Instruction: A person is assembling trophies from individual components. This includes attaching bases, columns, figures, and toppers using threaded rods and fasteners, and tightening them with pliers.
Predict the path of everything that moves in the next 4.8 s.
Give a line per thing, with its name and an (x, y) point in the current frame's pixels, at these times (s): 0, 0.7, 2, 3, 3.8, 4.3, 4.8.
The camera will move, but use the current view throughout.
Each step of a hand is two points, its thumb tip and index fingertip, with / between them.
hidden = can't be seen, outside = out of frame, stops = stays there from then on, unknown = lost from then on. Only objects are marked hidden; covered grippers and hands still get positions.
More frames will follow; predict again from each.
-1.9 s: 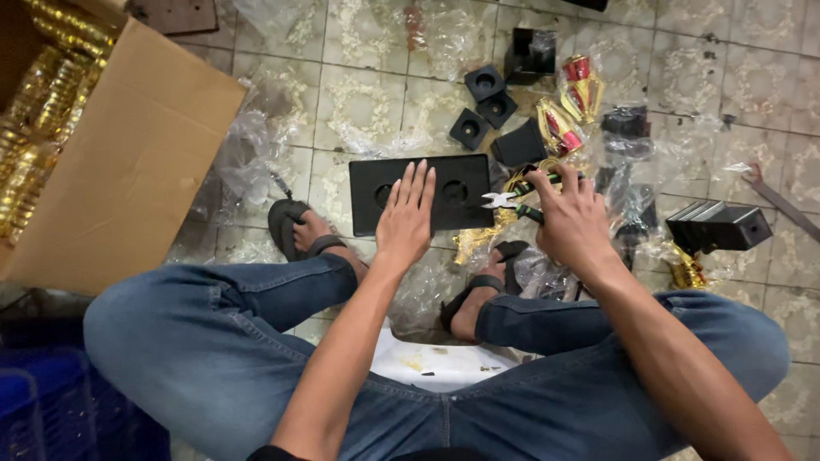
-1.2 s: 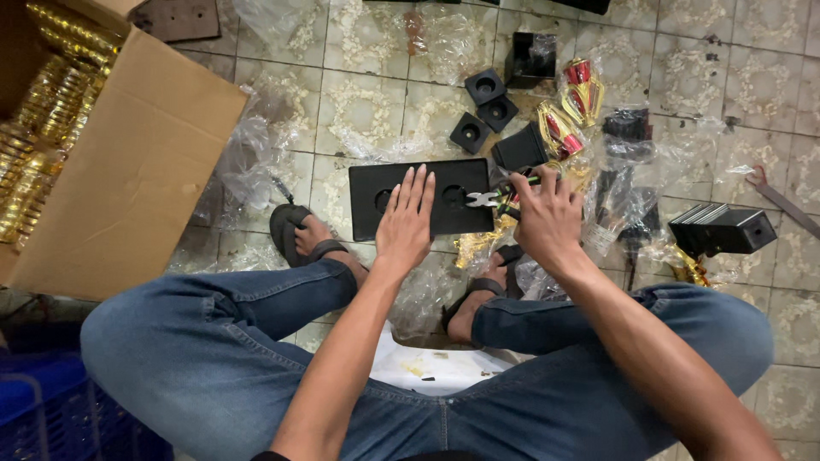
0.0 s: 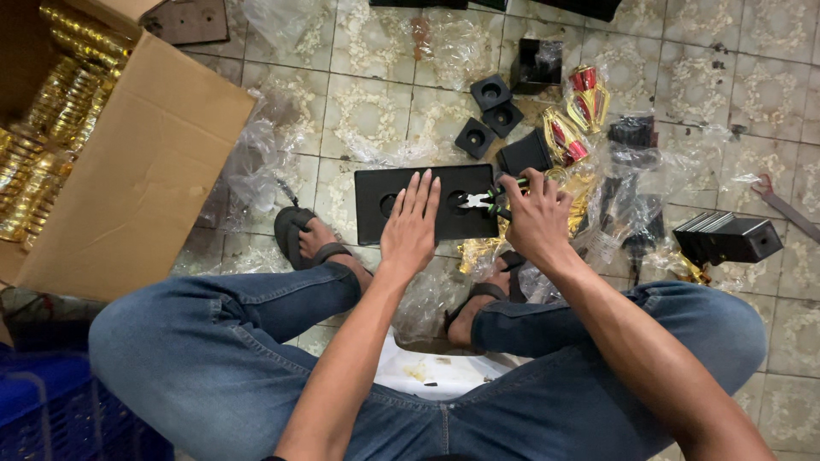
green-and-black pliers: (495, 201) (494, 203) (460, 187) (425, 194) (425, 195) (430, 198) (435, 192)
left hand: (429, 244)/(437, 188) (427, 239)/(437, 190) (441, 233)/(453, 212) (440, 233)/(448, 225) (440, 233)/(449, 226) (444, 232)/(445, 232) (445, 238)/(447, 227)
right hand: (524, 230)/(507, 190) (513, 218)/(509, 194) (485, 210)/(470, 176) (444, 199)/(432, 181) (446, 207)/(434, 182) (449, 214)/(450, 192) (445, 217)/(457, 189)

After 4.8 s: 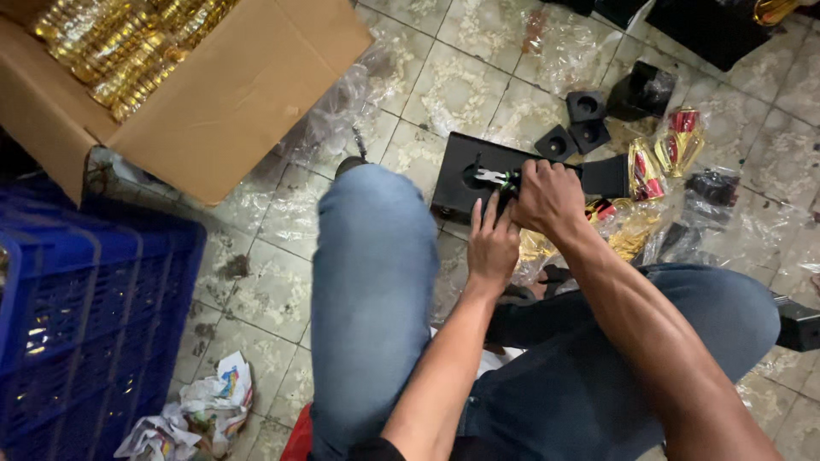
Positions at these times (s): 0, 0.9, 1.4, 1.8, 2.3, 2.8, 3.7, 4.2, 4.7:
green-and-black pliers: (509, 181) (651, 215) (583, 288) (585, 269) (587, 277) stops
small black nut fastener: hidden hidden hidden hidden hidden hidden (565, 212) (573, 212) (678, 206)
left hand: (513, 226)/(518, 216) (502, 214)/(527, 190) (487, 220)/(526, 186) (492, 215)/(516, 178) (484, 230)/(512, 186) (486, 231)/(514, 184) (487, 231)/(514, 186) (486, 226)/(514, 187) (491, 233)/(517, 191)
right hand: (513, 207)/(534, 184) (632, 228)/(654, 241) (577, 301)/(602, 299) (573, 279)/(609, 281) (573, 211)/(588, 197) (571, 211)/(568, 210) (542, 207)/(539, 220) (562, 203)/(567, 214) (697, 204)/(662, 221)

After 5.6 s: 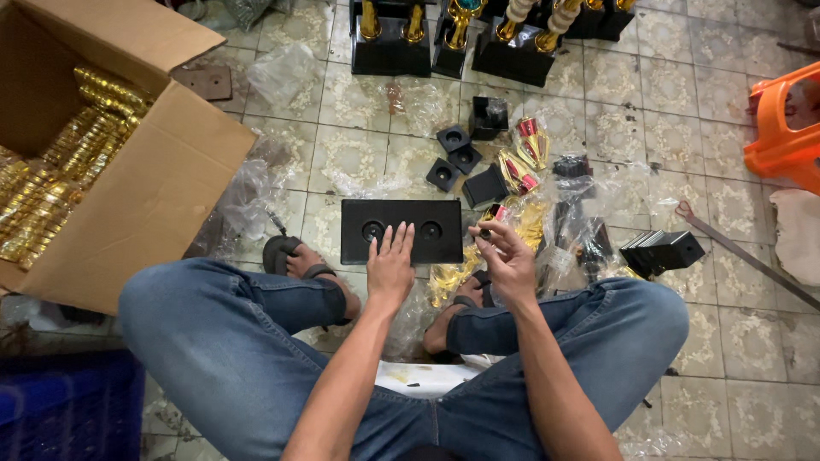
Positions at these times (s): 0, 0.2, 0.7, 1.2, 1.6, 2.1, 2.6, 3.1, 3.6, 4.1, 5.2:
small black nut fastener: (484, 233) (484, 234) (471, 235) (434, 228) (432, 229) (431, 229) (431, 230) hidden hidden hidden hidden
left hand: (410, 276)/(413, 232) (411, 276)/(414, 232) (414, 275)/(413, 230) (419, 276)/(415, 228) (420, 272)/(416, 226) (421, 273)/(417, 225) (426, 281)/(419, 228) (432, 287)/(432, 242) stops
right hand: (477, 248)/(481, 229) (473, 245)/(481, 231) (464, 246)/(474, 234) (436, 237)/(433, 224) (436, 240)/(430, 229) (434, 238)/(430, 231) (437, 243)/(432, 231) (444, 241)/(432, 236) (443, 241)/(431, 236) (437, 244)/(436, 233) (441, 248)/(436, 234)

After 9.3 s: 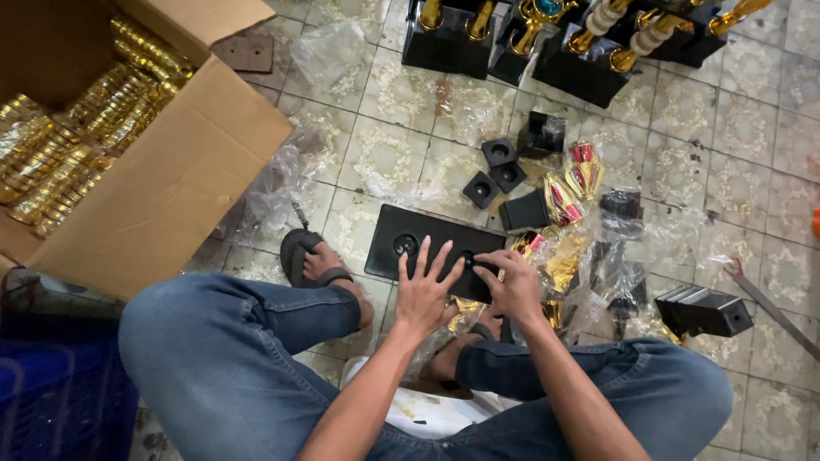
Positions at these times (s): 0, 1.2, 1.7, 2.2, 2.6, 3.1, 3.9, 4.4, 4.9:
right hand: (478, 277)/(479, 263) (464, 273)/(463, 266) (468, 275)/(471, 266) (467, 275)/(466, 262) (469, 272)/(464, 269) (471, 274)/(468, 269) (464, 262)/(472, 270) (479, 272)/(476, 266) (474, 272)/(468, 265)

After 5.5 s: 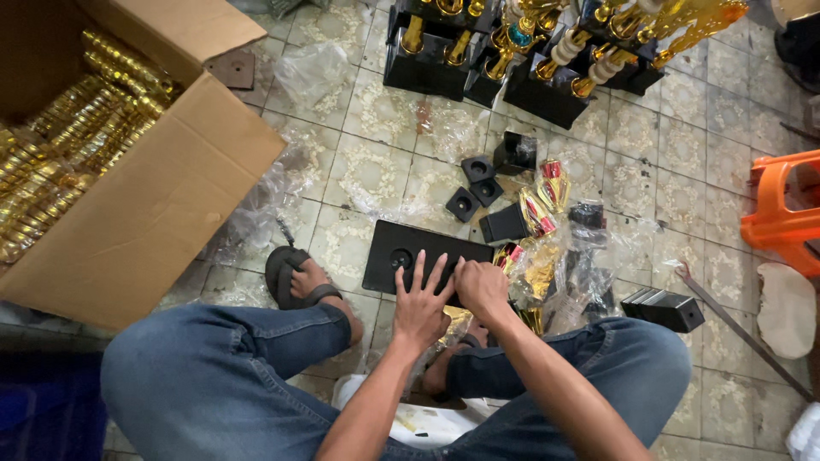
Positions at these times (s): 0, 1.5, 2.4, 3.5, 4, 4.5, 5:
left hand: (439, 322)/(457, 284) (435, 323)/(455, 283) (438, 307)/(448, 274) (447, 289)/(445, 274) (455, 268)/(446, 270) (450, 273)/(442, 268) (460, 278)/(443, 272)
right hand: (454, 266)/(468, 290) (451, 279)/(458, 277) (437, 246)/(447, 262) (520, 356)/(521, 350) (635, 448)/(636, 446) (697, 358)/(682, 358) (548, 325)/(564, 339)

